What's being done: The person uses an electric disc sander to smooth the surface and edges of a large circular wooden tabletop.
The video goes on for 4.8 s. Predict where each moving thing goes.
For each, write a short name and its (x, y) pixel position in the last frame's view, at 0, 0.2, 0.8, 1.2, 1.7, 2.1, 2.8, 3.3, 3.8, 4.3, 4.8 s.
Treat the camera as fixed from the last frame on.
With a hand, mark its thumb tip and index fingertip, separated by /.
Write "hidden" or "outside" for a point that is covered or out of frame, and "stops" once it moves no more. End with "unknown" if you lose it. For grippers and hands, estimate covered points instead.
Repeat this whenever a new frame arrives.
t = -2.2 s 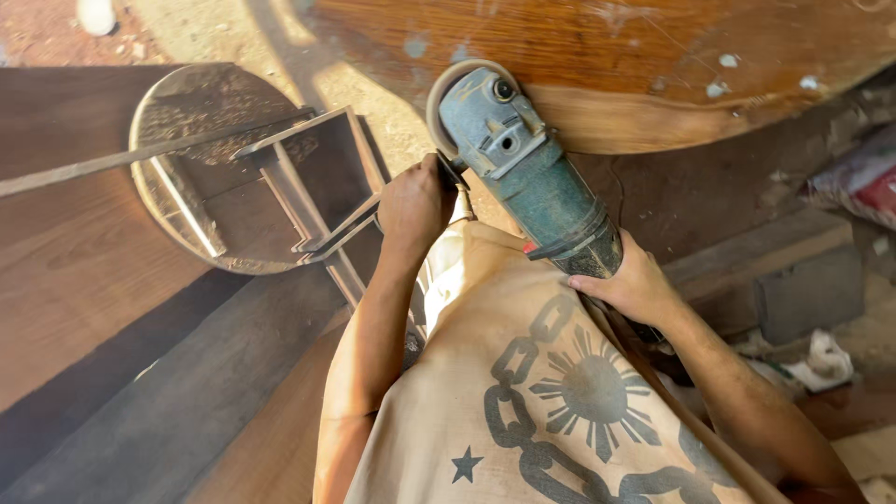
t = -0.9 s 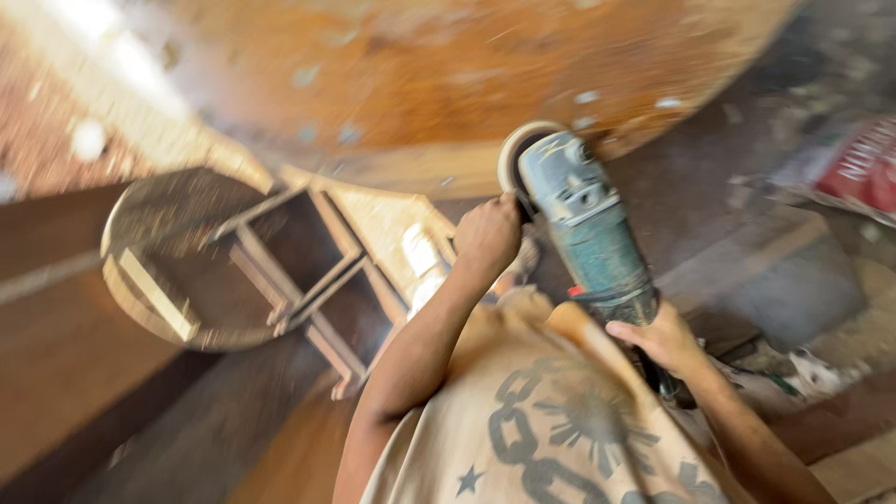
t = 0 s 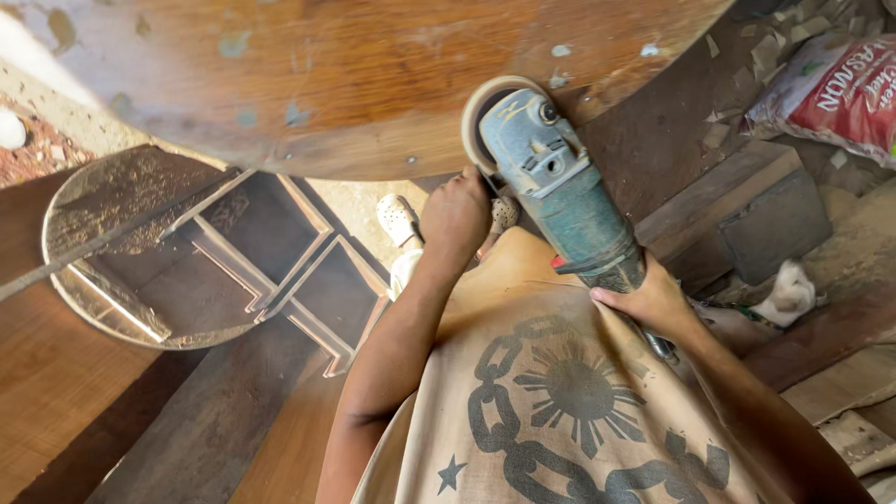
teal electric disc sander: (561, 193) (665, 167) (591, 196) (417, 232) (492, 216) (601, 203) (589, 200) (427, 227) (421, 218) (562, 204) (707, 168)
left hand: (476, 189)/(471, 187) (580, 150)/(575, 147) (508, 199)/(506, 196) (337, 262)/(333, 263) (410, 243)/(405, 238) (513, 209)/(508, 205) (512, 203)/(510, 200) (352, 258)/(348, 256) (348, 250)/(340, 248) (483, 217)/(475, 211) (628, 150)/(626, 146)
right hand: (595, 295)/(617, 252) (680, 275)/(698, 247) (625, 300)/(632, 276) (496, 315)/(507, 261) (548, 309)/(562, 259) (634, 298)/(656, 258) (618, 304)/(620, 279) (498, 316)/(507, 271) (490, 309)/(501, 265) (602, 301)/(617, 263) (707, 273)/(711, 261)

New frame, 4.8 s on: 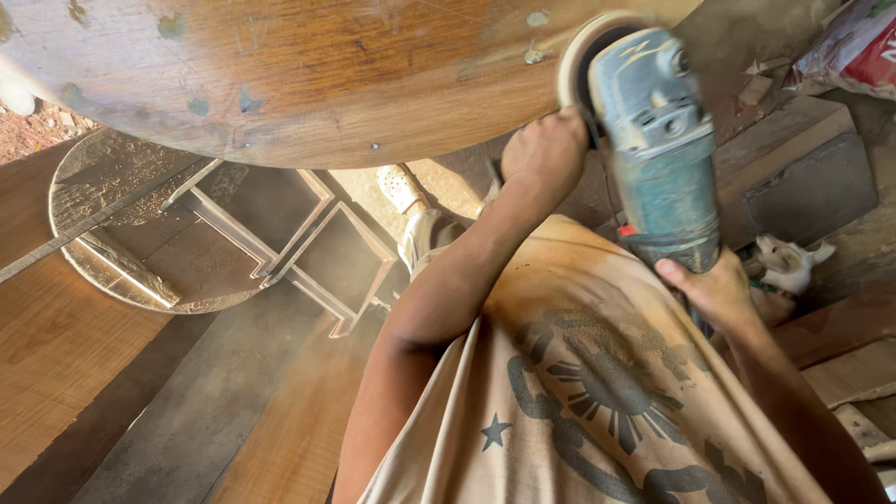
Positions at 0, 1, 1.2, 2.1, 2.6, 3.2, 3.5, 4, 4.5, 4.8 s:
teal electric disc sander: (658, 151) (561, 123) (638, 99) (634, 102) (525, 135) (564, 124) (583, 117) (586, 133) (547, 173) (442, 237)
left hand: (565, 137)/(565, 132) (492, 123)/(479, 124) (558, 80)/(540, 87) (547, 97)/(536, 94) (457, 136)/(435, 145) (494, 134)/(463, 117) (504, 116)/(481, 103) (504, 136)/(486, 121) (459, 190)/(451, 182) (359, 268)/(353, 265)
right hand: (663, 266)/(673, 251) (604, 233)/(626, 194) (672, 207)/(682, 179) (681, 216)/(691, 175) (600, 238)/(627, 168) (627, 240)/(660, 176) (641, 235)/(677, 178) (648, 244)/(678, 187) (617, 275)/(619, 223) (532, 315)/(533, 262)

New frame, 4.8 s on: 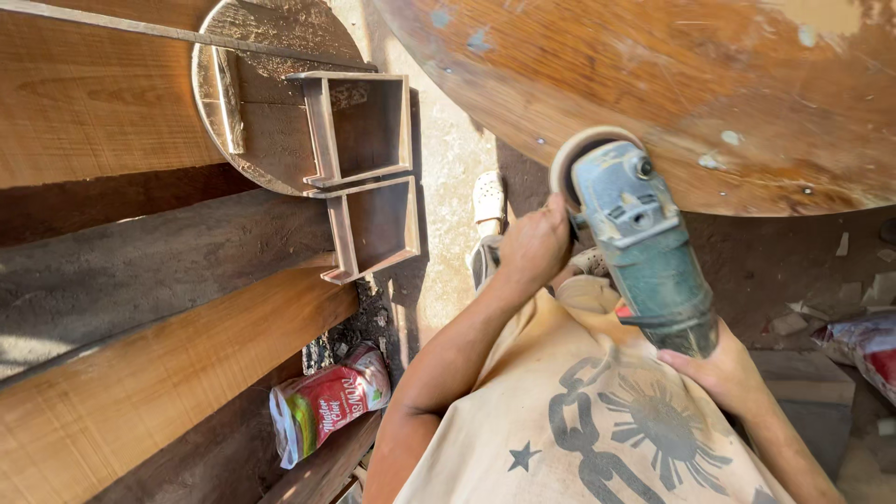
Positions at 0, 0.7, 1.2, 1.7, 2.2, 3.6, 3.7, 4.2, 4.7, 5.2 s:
teal electric disc sander: (643, 242) (497, 162) (508, 148) (467, 143) (640, 224) (492, 154) (535, 177) (761, 291) (739, 285) (504, 145)
left hand: (557, 216)/(552, 211) (419, 162)/(405, 138) (423, 143)/(415, 131) (401, 148)/(384, 132) (555, 201)/(549, 182) (442, 127)/(423, 107) (483, 143)/(468, 121) (703, 227)/(706, 209) (683, 221)/(686, 209) (436, 128)/(425, 97)
right hand: (661, 353)/(680, 314) (532, 273)/(572, 225) (538, 268)/(578, 224) (513, 256)/(557, 206) (649, 340)/(695, 307) (497, 277)/(543, 247) (523, 299)/(568, 273) (699, 389)/(726, 378) (661, 377)/(662, 370) (500, 271)/(536, 246)

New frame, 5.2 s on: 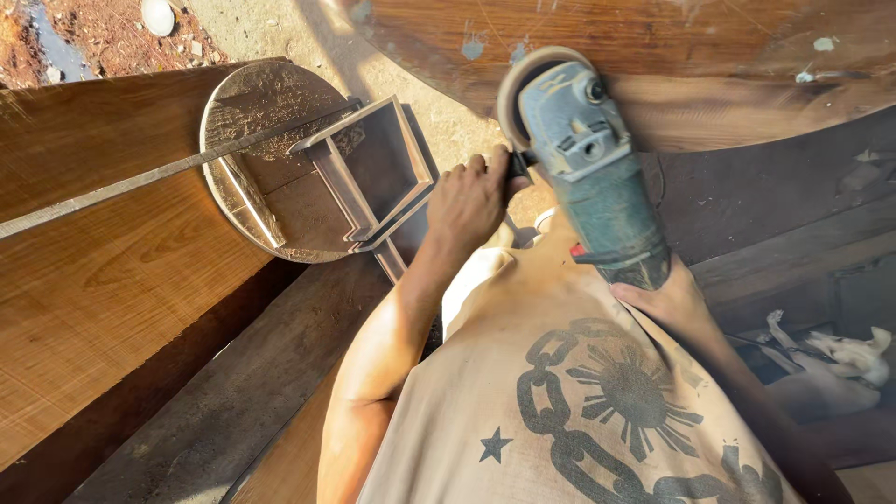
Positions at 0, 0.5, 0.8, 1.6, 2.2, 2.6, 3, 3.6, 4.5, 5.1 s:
teal electric disc sander: (592, 172) (682, 177) (817, 202) (740, 200) (641, 175) (857, 223) outside (603, 189) (740, 208) outside
left hand: (529, 182)/(504, 153) (607, 181)/(585, 147) (747, 194)/(730, 154) (669, 190)/(665, 163) (557, 183)/(545, 177) (758, 197)/(755, 189) (869, 170)/(855, 165) (516, 191)/(509, 186) (647, 205)/(643, 198) outside
right hand: (618, 291)/(640, 253) (689, 301)/(730, 267) (794, 322)/(838, 294) (726, 314)/(739, 301) (674, 295)/(709, 247) (828, 339)/(866, 310) (865, 338)/(869, 332) (636, 302)/(656, 257) (754, 320)/(782, 273) outside

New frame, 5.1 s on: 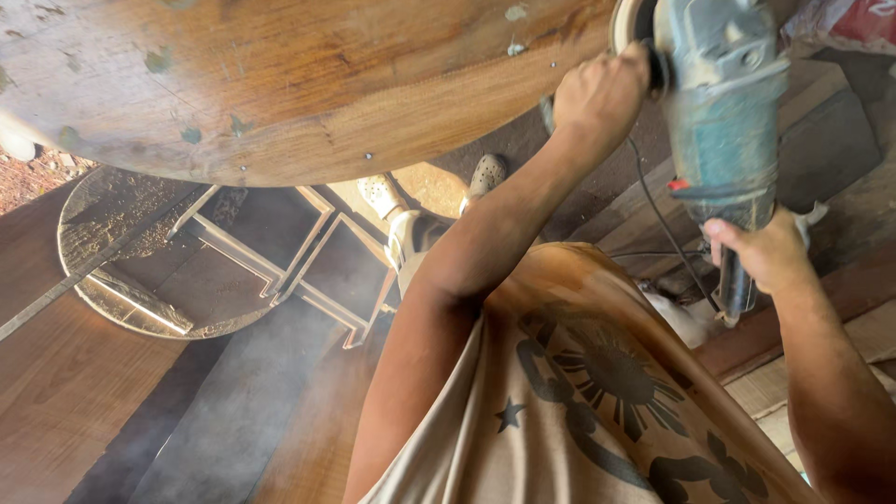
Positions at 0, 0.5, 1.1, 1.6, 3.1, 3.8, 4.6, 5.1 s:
teal electric disc sander: (722, 98) (484, 208) (325, 231) (403, 201) (539, 170) (668, 128) (428, 207) (316, 227)
left hand: (625, 79)/(619, 76) (395, 226)/(394, 217) (254, 268)/(247, 270) (326, 231)/(320, 230) (476, 196)/(465, 184) (573, 142)/(566, 137) (367, 244)/(342, 223) (256, 269)/(233, 251)
right hand: (705, 235)/(708, 224) (535, 303)/(547, 265) (403, 315)/(418, 260) (461, 298)/(483, 245) (609, 257)/(625, 212) (703, 232)/(717, 216) (507, 279)/(511, 236) (408, 300)/(421, 247)

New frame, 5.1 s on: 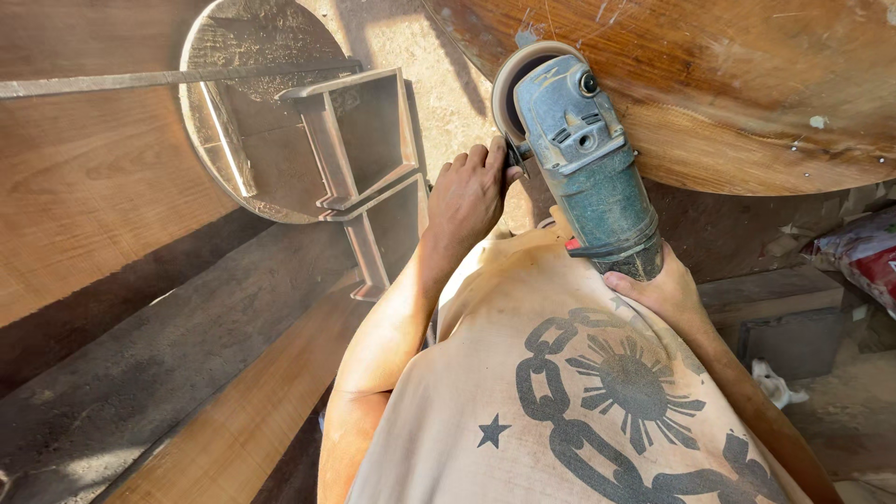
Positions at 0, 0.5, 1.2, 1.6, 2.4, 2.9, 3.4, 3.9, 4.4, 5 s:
teal electric disc sander: (587, 167) (627, 191) (708, 205) (866, 252) (826, 262) (688, 197) (576, 141) (570, 142) (721, 186) (881, 231)
left hand: (522, 169)/(502, 139) (560, 186)/(543, 148) (656, 204)/(637, 177) (820, 240)/(789, 214) (751, 232)/(765, 202) (594, 197)/(599, 167) (489, 155)/(482, 149) (482, 153)/(477, 149) (619, 176)/(614, 171) (795, 198)/(784, 193)
right hand: (610, 280)/(634, 240) (628, 298)/(654, 269) (719, 316)/(749, 276) (840, 353)/(857, 326) (791, 358)/(785, 354) (690, 303)/(692, 272) (618, 254)/(636, 211) (612, 252)/(632, 217) (735, 291)/(747, 256) (849, 333)/(842, 322)

